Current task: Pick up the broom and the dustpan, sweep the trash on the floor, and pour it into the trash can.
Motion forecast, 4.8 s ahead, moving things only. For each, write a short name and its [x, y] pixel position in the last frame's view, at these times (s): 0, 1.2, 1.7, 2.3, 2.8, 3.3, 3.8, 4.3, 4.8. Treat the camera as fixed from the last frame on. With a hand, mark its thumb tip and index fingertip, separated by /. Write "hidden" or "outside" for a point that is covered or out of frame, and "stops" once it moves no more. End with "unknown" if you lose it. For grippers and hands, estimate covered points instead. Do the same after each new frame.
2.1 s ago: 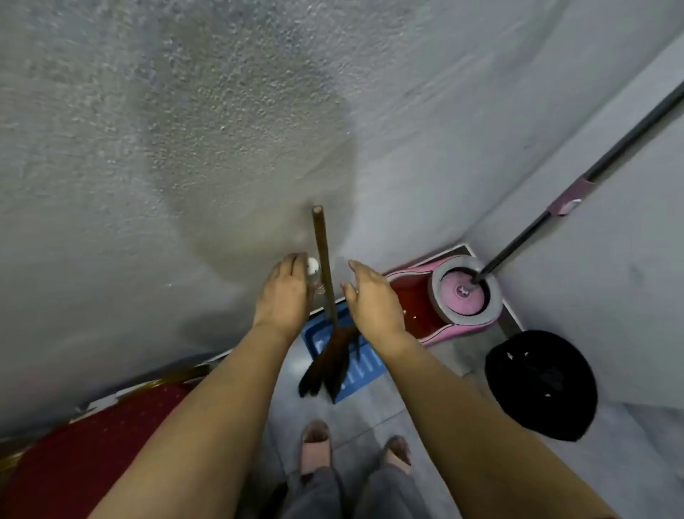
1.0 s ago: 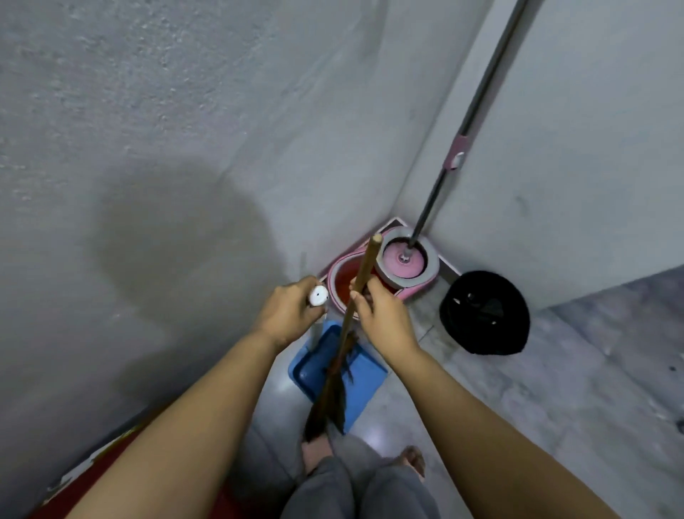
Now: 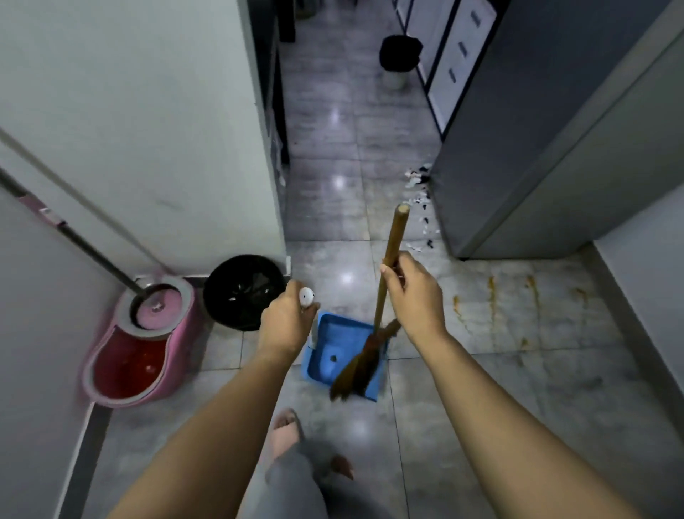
wooden-handled broom: [381, 305] [433, 163] [447, 150] [441, 166] [430, 163] [426, 159] [434, 173] [432, 151] [415, 125]
blue long-handled dustpan: [342, 353] [377, 194] [395, 158] [392, 148] [396, 152] [390, 150] [389, 153] [382, 139] [378, 116]
black and white paper scraps: [420, 200] [420, 200] [420, 200] [420, 200] [420, 200] [420, 200] [420, 200] [420, 200] [420, 92]
left hand: [315, 302]/[303, 297] [367, 151]/[356, 150] [377, 126]/[366, 126] [381, 121]/[373, 119] [377, 132]/[375, 127] [369, 130]/[368, 127] [364, 133]/[363, 129] [361, 115]/[359, 110] [357, 98]/[356, 94]
right hand: [385, 264]/[387, 265] [456, 148]/[455, 145] [445, 159]/[445, 154] [428, 179]/[426, 170] [425, 171]/[421, 165] [417, 166]/[418, 158] [423, 178]/[424, 166] [421, 157]/[421, 147] [412, 133]/[413, 122]

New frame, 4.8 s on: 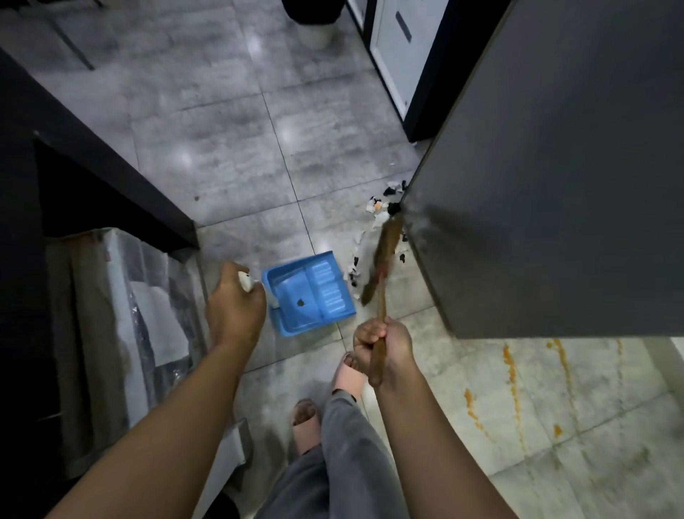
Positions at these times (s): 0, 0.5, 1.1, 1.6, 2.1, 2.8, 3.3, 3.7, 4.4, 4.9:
wooden-handled broom: [382, 293] [392, 248] [352, 247] [344, 202] [322, 156] [340, 103] [336, 102] [387, 61] [424, 48] [447, 67]
blue long-handled dustpan: [307, 293] [307, 253] [279, 222] [234, 187] [237, 160] [267, 100] [260, 70] [283, 47] [339, 28] [364, 27]
black and white paper scraps: [377, 219] [375, 205] [353, 169] [324, 146] [323, 210] stops
left hand: [251, 284]/[246, 277] [249, 247]/[240, 241] [230, 209]/[221, 201] [190, 175]/[180, 167] [190, 146]/[181, 138] [222, 87]/[214, 78] [214, 52]/[208, 41] [243, 27]/[238, 17] [308, 9]/outside [328, 14]/[327, 3]
right hand: [380, 318]/[380, 320] [393, 275]/[395, 270] [350, 273]/[350, 253] [327, 238]/[323, 228] [312, 190]/[305, 181] [334, 131]/[328, 119] [340, 121]/[329, 110] [367, 92]/[364, 80] [394, 74]/[395, 60] [434, 81]/[440, 74]

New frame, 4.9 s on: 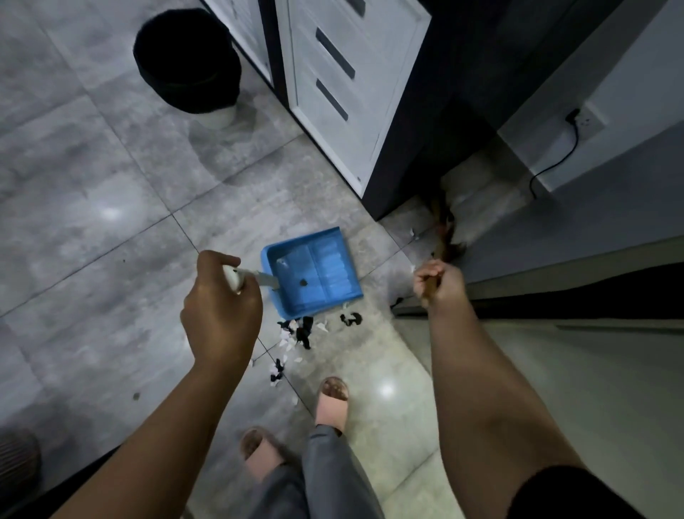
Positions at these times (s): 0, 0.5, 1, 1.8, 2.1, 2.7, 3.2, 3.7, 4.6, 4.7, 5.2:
wooden-handled broom: [441, 246] [467, 227] [420, 274] [331, 418] [294, 434] [307, 435] [300, 410] [217, 408] outside outside outside
blue long-handled dustpan: [310, 273] [323, 278] [313, 279] [191, 463] outside outside outside outside outside outside outside
black and white paper scraps: [299, 335] [299, 335] [299, 335] [305, 364] [269, 417] [269, 417] [269, 417] [269, 417] outside outside outside
left hand: [241, 276]/[234, 265] [252, 275]/[246, 263] [238, 275]/[231, 262] [81, 488]/[55, 480] outside outside outside outside outside outside outside
right hand: [426, 264]/[436, 263] [447, 250]/[449, 250] [409, 303]/[409, 307] [338, 446]/[345, 463] [308, 448]/[305, 476] [338, 460]/[336, 474] [319, 426]/[319, 439] [249, 413]/[241, 427] outside outside outside

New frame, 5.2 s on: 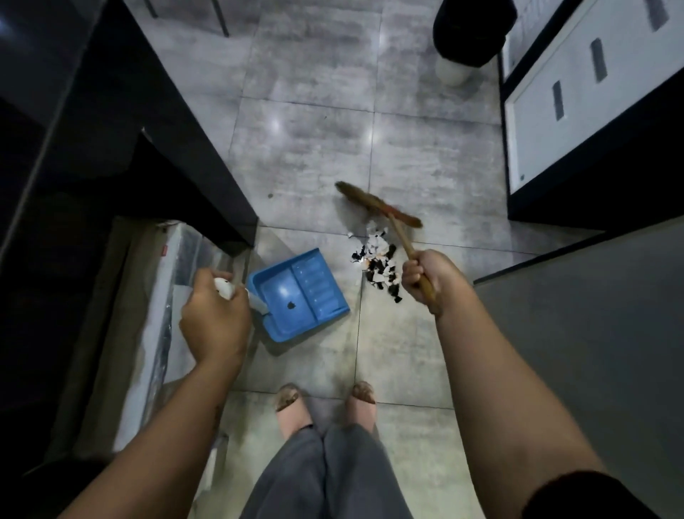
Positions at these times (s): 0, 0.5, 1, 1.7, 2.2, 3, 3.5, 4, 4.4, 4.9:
wooden-handled broom: [402, 237] [432, 286] [423, 321] [417, 329] [434, 346] [411, 370] [424, 377] [408, 408] [424, 388] [417, 409]
blue long-handled dustpan: [297, 296] [302, 308] [302, 329] [292, 350] [322, 340] [347, 331] [339, 337] [337, 353] [336, 365] [339, 366]
black and white paper scraps: [377, 263] [377, 263] [384, 316] [379, 333] [398, 339] [388, 355] [350, 341] [346, 360] [345, 372] [345, 376]
left hand: [237, 286]/[228, 281] [246, 296]/[235, 292] [243, 316]/[234, 309] [234, 333]/[224, 328] [263, 311]/[252, 307] [295, 308]/[290, 299] [291, 315]/[285, 305] [290, 329]/[281, 322] [286, 349]/[279, 337] [296, 340]/[283, 329]
right hand: [415, 261]/[413, 259] [456, 318]/[445, 306] [439, 353]/[439, 352] [439, 361]/[424, 351] [440, 364]/[445, 370] [413, 394]/[421, 405] [429, 408]/[437, 421] [421, 440]/[430, 454] [428, 407]/[433, 416] [427, 436]/[427, 445]

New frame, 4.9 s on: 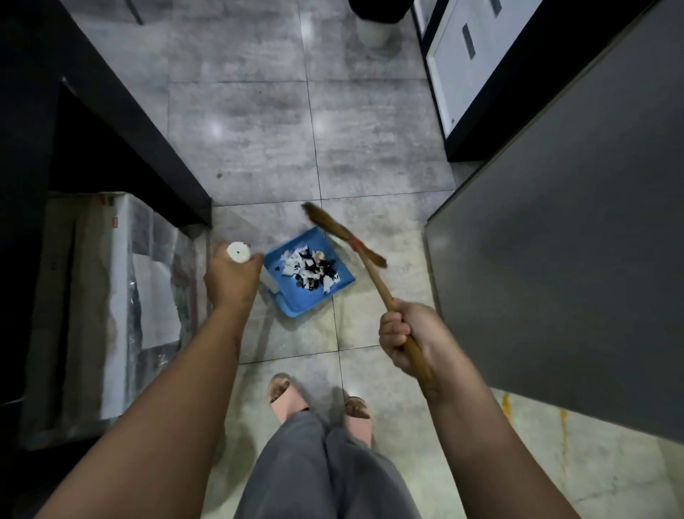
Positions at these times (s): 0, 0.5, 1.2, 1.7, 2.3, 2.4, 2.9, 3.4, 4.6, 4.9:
wooden-handled broom: [378, 282] [368, 313] outside outside outside outside hidden hidden outside outside
blue long-handled dustpan: [306, 274] [309, 312] outside outside outside outside hidden hidden hidden hidden
black and white paper scraps: [310, 269] [316, 304] [317, 511] outside outside outside hidden hidden hidden hidden
left hand: [260, 255]/[246, 249] [255, 298]/[243, 292] outside outside unknown
right hand: [392, 305]/[391, 307] [378, 335]/[383, 337] outside outside outside unknown

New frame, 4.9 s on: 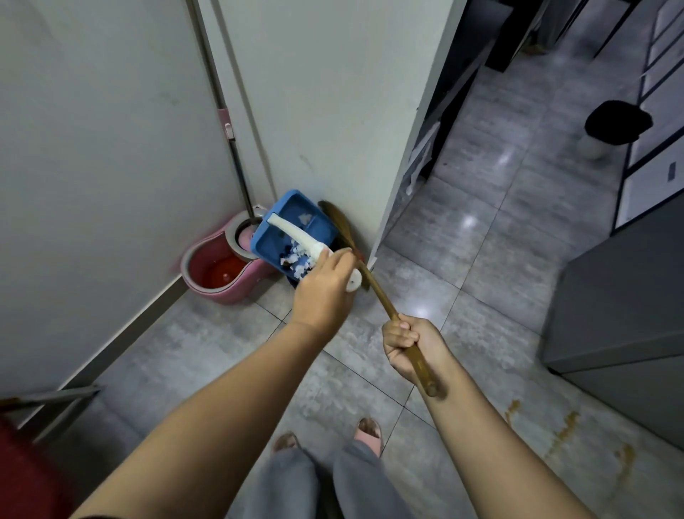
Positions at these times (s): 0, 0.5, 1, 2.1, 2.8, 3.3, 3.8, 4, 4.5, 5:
wooden-handled broom: [383, 295] [384, 306] [373, 317] [533, 384] [517, 236] [518, 205] [498, 192] [493, 196] [511, 171] [468, 167]
blue long-handled dustpan: [292, 234] [293, 229] [258, 228] [460, 348] [468, 230] [480, 201] [471, 198] [469, 198] [465, 194] [453, 190]
black and white paper scraps: [298, 260] [318, 266] stops
left hand: [353, 279]/[353, 268] [337, 301]/[349, 286] [291, 248]/[293, 232] [431, 291]/[435, 275] [463, 183]/[456, 182] [470, 175]/[465, 171] [456, 179]/[450, 174] [456, 178]/[450, 173] [452, 171]/[445, 167] [445, 167]/[440, 162]
right hand: [394, 318]/[401, 317] [398, 337]/[402, 337] [384, 349]/[387, 349] [527, 407]/[554, 412] [518, 251]/[526, 248] [521, 209]/[517, 206] [492, 195]/[485, 193] [492, 195]/[487, 196] [512, 165]/[513, 172] [468, 167]/[468, 171]

